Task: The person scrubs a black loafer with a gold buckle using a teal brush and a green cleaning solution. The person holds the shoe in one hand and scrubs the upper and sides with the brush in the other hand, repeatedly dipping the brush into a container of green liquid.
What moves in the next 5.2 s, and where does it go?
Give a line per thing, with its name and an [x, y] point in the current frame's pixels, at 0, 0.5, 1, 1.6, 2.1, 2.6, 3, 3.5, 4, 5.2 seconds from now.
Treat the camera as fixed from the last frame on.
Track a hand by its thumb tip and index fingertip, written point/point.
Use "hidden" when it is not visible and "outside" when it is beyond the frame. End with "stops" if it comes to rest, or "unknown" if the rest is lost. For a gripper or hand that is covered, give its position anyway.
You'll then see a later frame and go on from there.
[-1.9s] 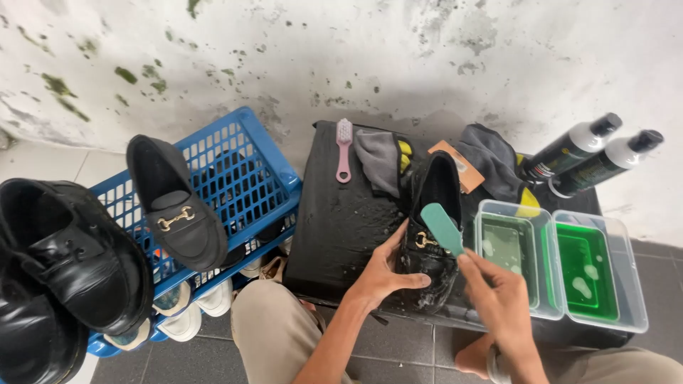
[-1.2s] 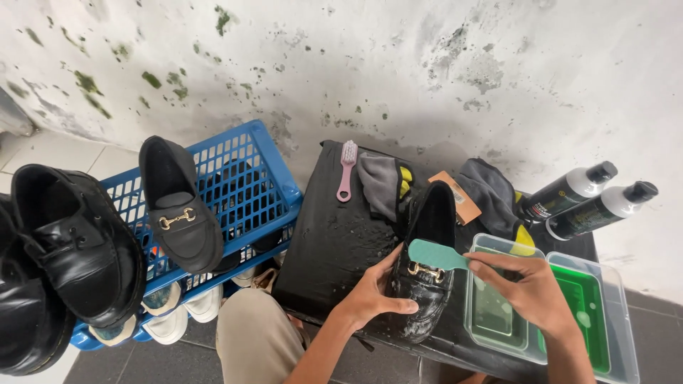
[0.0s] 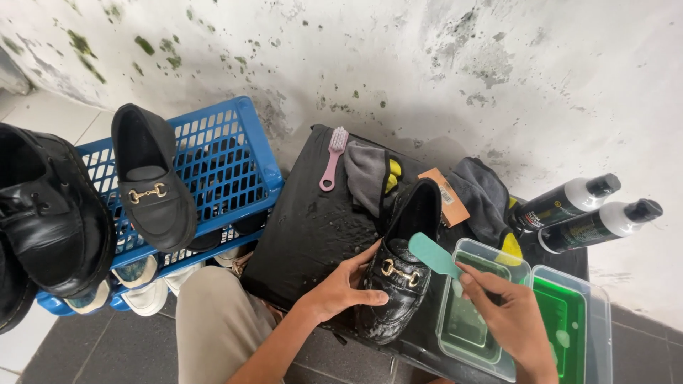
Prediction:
black loafer with gold buckle: [403, 261] [403, 261] [405, 258] [401, 259] [403, 260] [395, 260] [393, 264] [395, 263] [386, 266] [387, 264]
teal brush: [441, 259] [441, 264] [447, 274] [410, 289] [401, 318] [393, 287] [379, 291] [387, 281] [398, 226] [413, 179]
left hand: [387, 296]/[384, 239] [386, 296]/[385, 238] [389, 292]/[385, 237] [381, 291]/[385, 238] [366, 250]/[388, 240] [361, 253]/[386, 242] [354, 250]/[383, 242] [352, 250]/[385, 245] [375, 308]/[377, 241] [375, 307]/[379, 246]
right hand: [466, 281]/[460, 265] [466, 283]/[459, 270] [478, 293]/[465, 277] [439, 311]/[431, 292] [422, 338]/[420, 330] [412, 312]/[416, 294] [400, 307]/[400, 291] [407, 306]/[406, 288] [415, 238]/[412, 217] [424, 187]/[423, 182]

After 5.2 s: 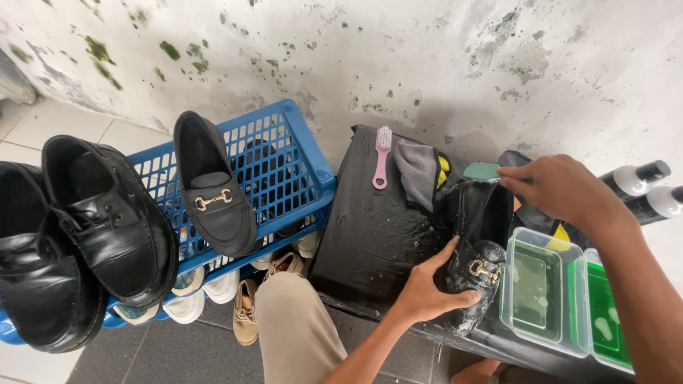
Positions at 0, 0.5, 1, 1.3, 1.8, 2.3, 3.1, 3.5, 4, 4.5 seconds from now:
teal brush: [490, 173] [471, 210] [477, 203] [462, 235] [499, 215] [570, 278] [545, 273] [551, 271] [563, 282] [574, 266]
left hand: [478, 295]/[458, 238] [478, 295]/[456, 238] [478, 295]/[456, 237] [477, 290]/[450, 244] [483, 292]/[458, 236] [487, 289]/[464, 236] [478, 289]/[454, 237] [465, 283]/[456, 244] [457, 279]/[455, 252] [459, 280]/[459, 251]
right hand: [505, 181]/[497, 176] [493, 211]/[481, 208] [499, 216]/[486, 207] [481, 252]/[470, 234] [525, 252]/[518, 216] [589, 304]/[586, 289] [552, 300]/[556, 284] [559, 301]/[562, 286] [574, 312]/[573, 302] [588, 304]/[590, 286]

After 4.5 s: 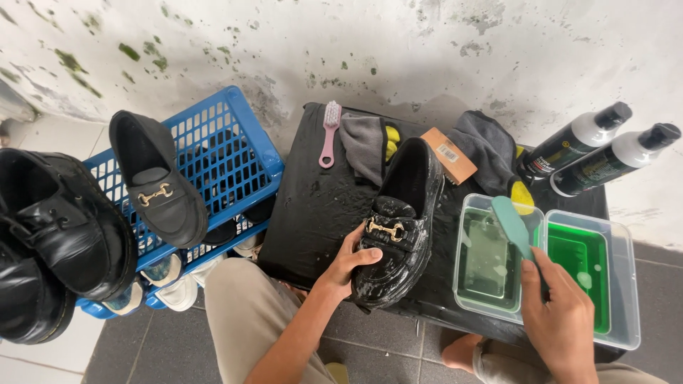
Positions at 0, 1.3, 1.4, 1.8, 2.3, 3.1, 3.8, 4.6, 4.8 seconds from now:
teal brush: [515, 229] [414, 280] [390, 314] [424, 271] [430, 258] [447, 167] [443, 154] [440, 168] [446, 194]
left hand: [381, 253]/[392, 223] [374, 245]/[382, 209] [372, 247]/[387, 212] [371, 247]/[386, 214] [374, 251]/[386, 222] [371, 249]/[383, 228] [384, 259]/[389, 225] stops
right hand: [527, 268]/[534, 250] [436, 311]/[431, 290] [417, 332]/[412, 313] [446, 305]/[447, 277] [449, 298]/[451, 268] [452, 198]/[454, 191] [459, 181]/[458, 184] [448, 197]/[451, 211] [450, 230]/[452, 230]

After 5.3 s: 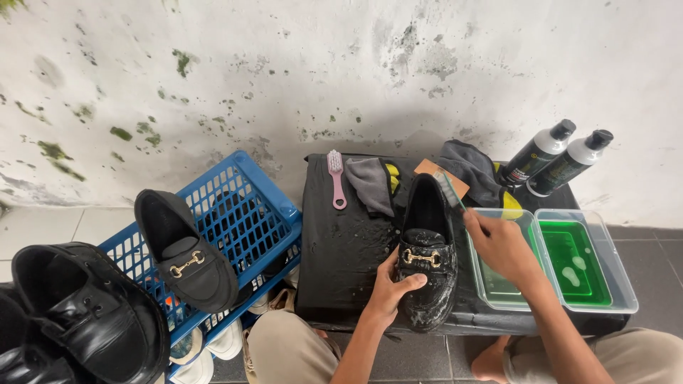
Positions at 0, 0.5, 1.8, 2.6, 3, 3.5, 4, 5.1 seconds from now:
teal brush: [452, 193] [452, 188] [461, 297] [457, 258] [458, 244] [461, 272] [466, 280] [464, 282]
right hand: [468, 218]/[488, 245] [466, 206]/[487, 230] [489, 327]/[480, 297] [484, 280]/[476, 259] [484, 270]/[479, 250] [490, 295]/[479, 273] [494, 294]/[477, 277] [493, 299]/[480, 282]

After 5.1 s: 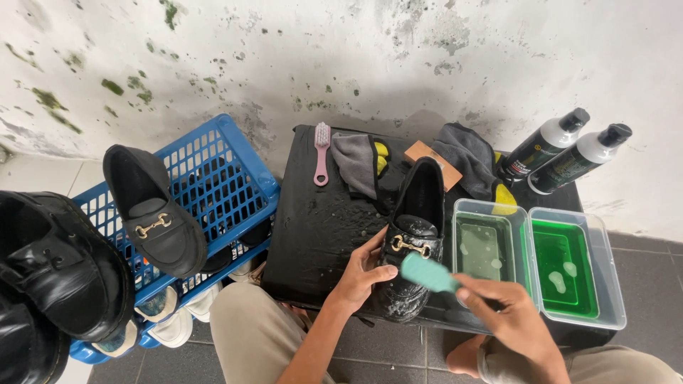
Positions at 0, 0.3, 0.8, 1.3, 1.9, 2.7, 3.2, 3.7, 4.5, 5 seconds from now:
teal brush: [434, 276] [432, 267] [453, 277] [457, 278] [428, 269] [408, 269] [403, 259] [415, 273] [443, 256] [442, 271]
left hand: [396, 269]/[392, 227] [402, 273]/[394, 226] [402, 275]/[395, 226] [401, 275]/[394, 226] [408, 290]/[401, 227] [410, 299]/[401, 228] [412, 304]/[400, 233] [412, 287]/[397, 227] [400, 264]/[388, 228] [399, 257]/[387, 226]
right hand: [461, 298]/[451, 278] [456, 295]/[452, 271] [479, 294]/[472, 276] [483, 292]/[473, 277] [455, 290]/[451, 270] [430, 288]/[422, 266] [427, 274]/[419, 259] [445, 283]/[431, 263] [472, 269]/[460, 251] [473, 282]/[460, 263]

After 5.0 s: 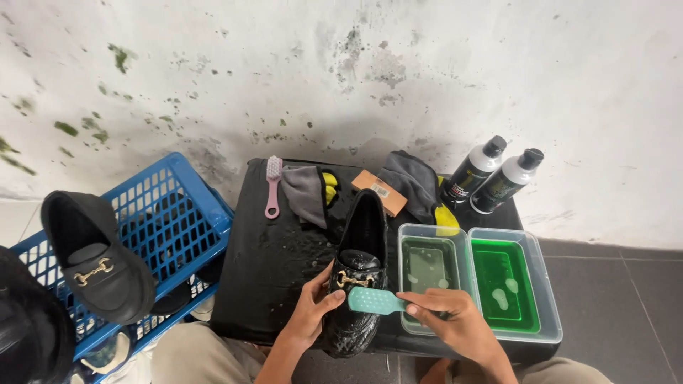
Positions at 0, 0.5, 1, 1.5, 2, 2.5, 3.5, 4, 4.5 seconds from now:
black loafer with gold buckle: [356, 271] [355, 273] [359, 272] [360, 271] [361, 272] [362, 272] [361, 276] [366, 277] [366, 282]
teal brush: [382, 302] [386, 285] [379, 290] [380, 289] [374, 289] [365, 272] [376, 198] [364, 202] [357, 234]
left hand: [344, 290]/[337, 258] [345, 296]/[338, 260] [345, 298]/[340, 260] [348, 300]/[343, 259] [353, 307]/[341, 257] [356, 307]/[348, 262] [356, 316]/[351, 274] [362, 323]/[353, 275] [361, 320]/[354, 273]
right hand: [411, 311]/[398, 293] [415, 299]/[404, 283] [407, 303]/[396, 289] [409, 306]/[401, 290] [401, 309]/[396, 292] [394, 288]/[386, 270] [383, 204]/[399, 194] [362, 202]/[394, 209] [359, 234]/[376, 226]

